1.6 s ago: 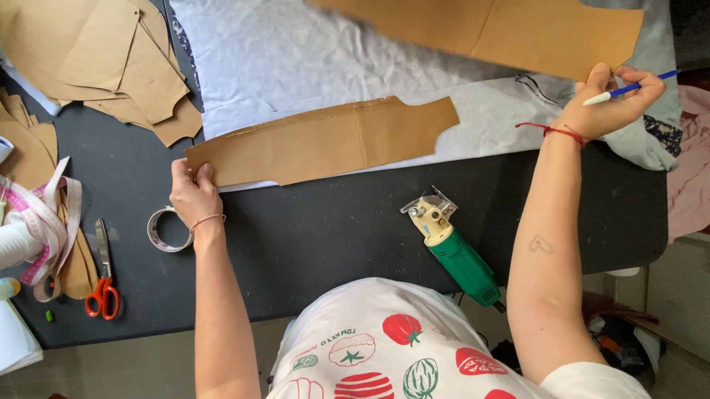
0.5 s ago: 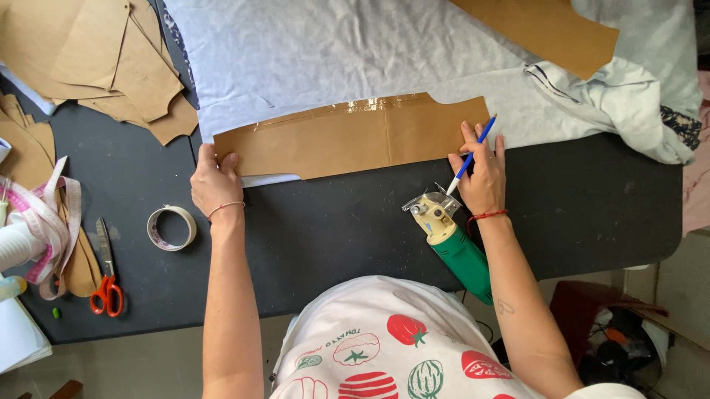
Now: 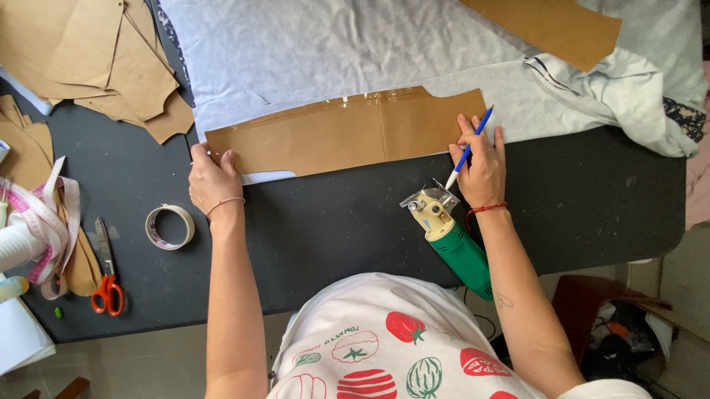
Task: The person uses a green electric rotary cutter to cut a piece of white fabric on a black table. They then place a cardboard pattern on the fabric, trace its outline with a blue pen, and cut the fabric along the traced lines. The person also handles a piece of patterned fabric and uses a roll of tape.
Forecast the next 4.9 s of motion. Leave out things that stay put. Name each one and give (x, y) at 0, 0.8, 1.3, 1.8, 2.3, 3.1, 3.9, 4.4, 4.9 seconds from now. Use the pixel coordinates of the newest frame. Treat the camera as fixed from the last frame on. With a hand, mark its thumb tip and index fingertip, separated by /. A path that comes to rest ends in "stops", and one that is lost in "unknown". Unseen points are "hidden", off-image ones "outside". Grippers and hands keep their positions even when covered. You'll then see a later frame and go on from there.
long cardboard pattern with taped edge: (347, 133) (345, 136) (345, 136) (348, 134) (324, 116) outside outside outside hidden
long plain cardboard pattern: (540, 22) (540, 22) (540, 22) (540, 22) outside hidden hidden hidden hidden
blue pen with white cap: (469, 149) (485, 162) (513, 175) (519, 158) stops
left hand: (229, 155)/(210, 149) (434, 161)/(455, 126) (437, 162)/(458, 122) (403, 143)/(431, 108) (376, 136)/(386, 139) outside outside outside (377, 340)/(387, 317)
right hand: (448, 146)/(458, 148) (481, 146)/(489, 135) (497, 163)/(493, 167) (547, 106)/(547, 109) (574, 77)/(560, 79) outside outside outside (440, 268)/(467, 243)

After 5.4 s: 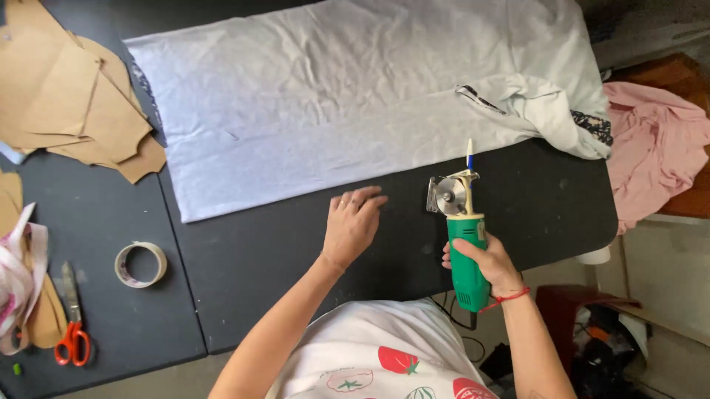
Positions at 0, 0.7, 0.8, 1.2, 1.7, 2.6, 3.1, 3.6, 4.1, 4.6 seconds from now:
green electric rotary cutter: (466, 238) (455, 199) (455, 193) (458, 175) (462, 152) (471, 97) (445, 101) (428, 118) (422, 93) (386, 96)
left hand: (376, 210)/(384, 199) (408, 181)/(416, 159) (408, 181)/(416, 160) (408, 181)/(416, 160) (409, 180)/(415, 160) (405, 181)/(410, 163) (388, 171)/(389, 159) (352, 160)/(356, 144) stops
right hand: (453, 242)/(453, 235) (428, 194)/(457, 187) (426, 186)/(456, 182) (421, 174)/(452, 167) (434, 159)/(459, 144) (480, 116)/(464, 89) (450, 121)/(435, 103) (422, 134)/(423, 118) (425, 115)/(417, 95) (391, 115)/(378, 96)

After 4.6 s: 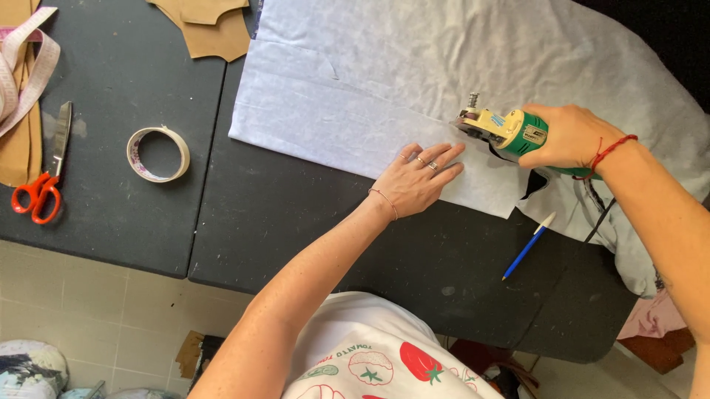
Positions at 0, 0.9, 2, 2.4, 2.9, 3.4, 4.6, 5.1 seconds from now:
green electric rotary cutter: (521, 133) (458, 101) (389, 74) (341, 62) (280, 52) (368, 224) (363, 184) (332, 157)
left hand: (441, 178)/(457, 166) (438, 174)/(452, 163) (440, 179)/(450, 160) (422, 173)/(439, 163) (233, 140)/(238, 129) (256, 168)/(254, 143) (258, 170)/(257, 157) (224, 160)/(224, 144)
right hand: (524, 165)/(516, 130) (469, 132)/(462, 102) (399, 106)/(399, 80) (353, 94)/(356, 65) (293, 85)/(304, 55) (347, 243)/(371, 217) (345, 208)/(369, 177) (316, 190)/(337, 152)

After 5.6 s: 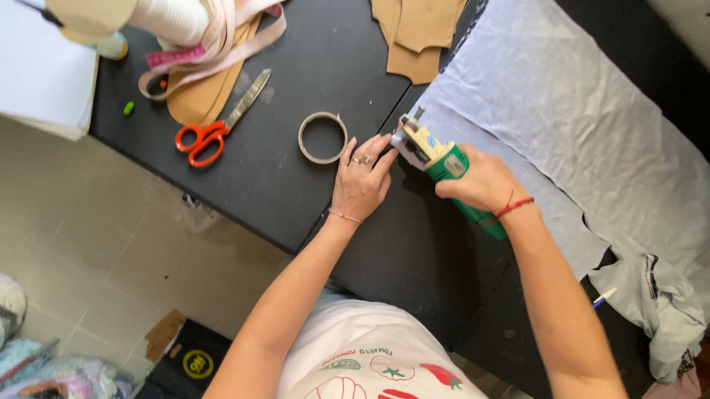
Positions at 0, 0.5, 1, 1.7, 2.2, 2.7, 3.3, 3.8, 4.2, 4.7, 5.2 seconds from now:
green electric rotary cutter: (447, 167) (396, 206) (391, 196) (403, 163) (412, 142) (374, 220) (480, 323) (554, 358) (584, 360) (597, 355) (597, 355)
cut fabric piece, folded white side out: (521, 183) (521, 183) (521, 183) (521, 183) (521, 183) (521, 183) (521, 183) (548, 223) (492, 217) (475, 202) (489, 207)
narrow white fabric strip: hidden (386, 157) (389, 166) (391, 161) (391, 143) (162, 202) hidden hidden hidden hidden hidden
left hand: (385, 164)/(396, 150) (365, 127)/(379, 119) (400, 139)/(392, 137) (393, 140)/(385, 142) (384, 138)/(375, 138) (126, 218)/(118, 231) (288, 238)/(287, 248) (442, 150)/(435, 132) (343, 170)/(334, 158) (348, 147)/(339, 146) (375, 196)/(375, 196)
right hand: (430, 190)/(453, 162) (373, 212)/(403, 213) (368, 194)/(396, 209) (377, 161)/(407, 180) (384, 140)/(419, 156) (371, 230)/(393, 219) (451, 314)/(486, 317) (517, 342)/(559, 361) (554, 326)/(589, 331) (537, 221)/(552, 211) (542, 226)/(561, 214)

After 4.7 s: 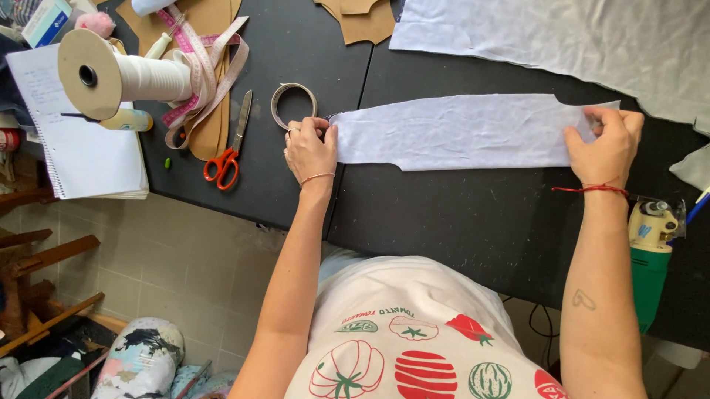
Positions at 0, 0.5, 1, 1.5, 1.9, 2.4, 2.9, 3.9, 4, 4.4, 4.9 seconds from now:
green electric rotary cutter: (650, 258) (650, 258) (650, 258) (650, 258) (650, 258) (650, 258) (650, 258) (602, 276) (590, 269) (583, 253) (581, 242)
cut fabric piece, folded white side out: (472, 132) (480, 131) (479, 165) (474, 106) (473, 187) (458, 154) (481, 152) (462, 154) stops
cut fabric piece, folded navy print side out: hidden (360, 118) (360, 118) (493, 77) (479, 90) stops
left hand: (332, 127)/(325, 129) (355, 160)/(353, 160) (326, 159)/(315, 159) (329, 163)/(328, 157) (338, 239)/(340, 237) (334, 133)/(326, 125) (364, 132)/(363, 115) (546, 208)/(573, 191) (543, 207)/(570, 190) (545, 204)/(567, 190) (541, 203)/(559, 189)
right hand: (571, 129)/(585, 111) (576, 132)/(595, 109) (642, 153)/(625, 127) (611, 137)/(609, 131) (608, 240)/(585, 220) (592, 160)/(597, 155) (648, 182)/(675, 168) (560, 270)/(574, 270) (551, 263)/(572, 268) (555, 245)/(586, 250) (555, 225)/(584, 235)

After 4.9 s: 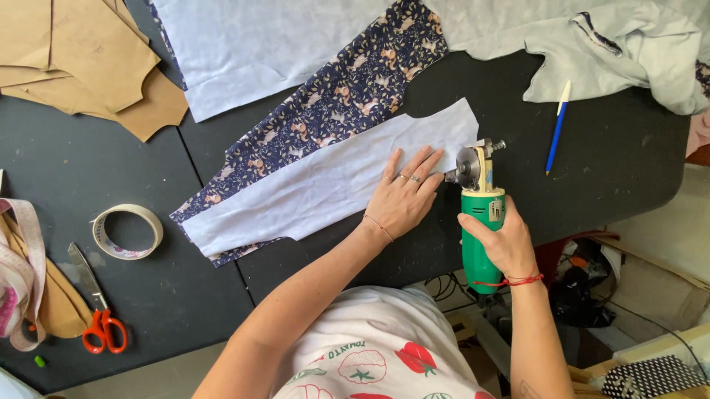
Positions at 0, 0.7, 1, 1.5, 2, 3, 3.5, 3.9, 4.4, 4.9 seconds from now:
green electric rotary cutter: (481, 214) (471, 188) (476, 182) (486, 176) (539, 223) (520, 130) (530, 175) stops
cut fabric piece, folded navy print side out: (318, 111) (318, 111) (318, 111) (318, 111) (318, 111) (318, 111) (322, 116) (347, 105) (327, 177) (343, 175)
left hand: (434, 190)/(441, 174) (430, 187)/(437, 173) (432, 187)/(438, 173) (434, 189)/(439, 173) (453, 196)/(468, 185) (215, 374)/(199, 369) (236, 182)/(216, 175) (257, 176)/(239, 166) (170, 248)/(195, 249) (223, 222)/(195, 222)
right hand: (452, 217)/(482, 203) (437, 174)/(460, 189) (442, 165)/(465, 180) (453, 154)/(475, 165) (527, 236)/(545, 220) (499, 157)/(519, 150) (399, 22)/outside (463, 6)/(463, 6) (494, 151)/(481, 158) (453, 136)/(469, 104)

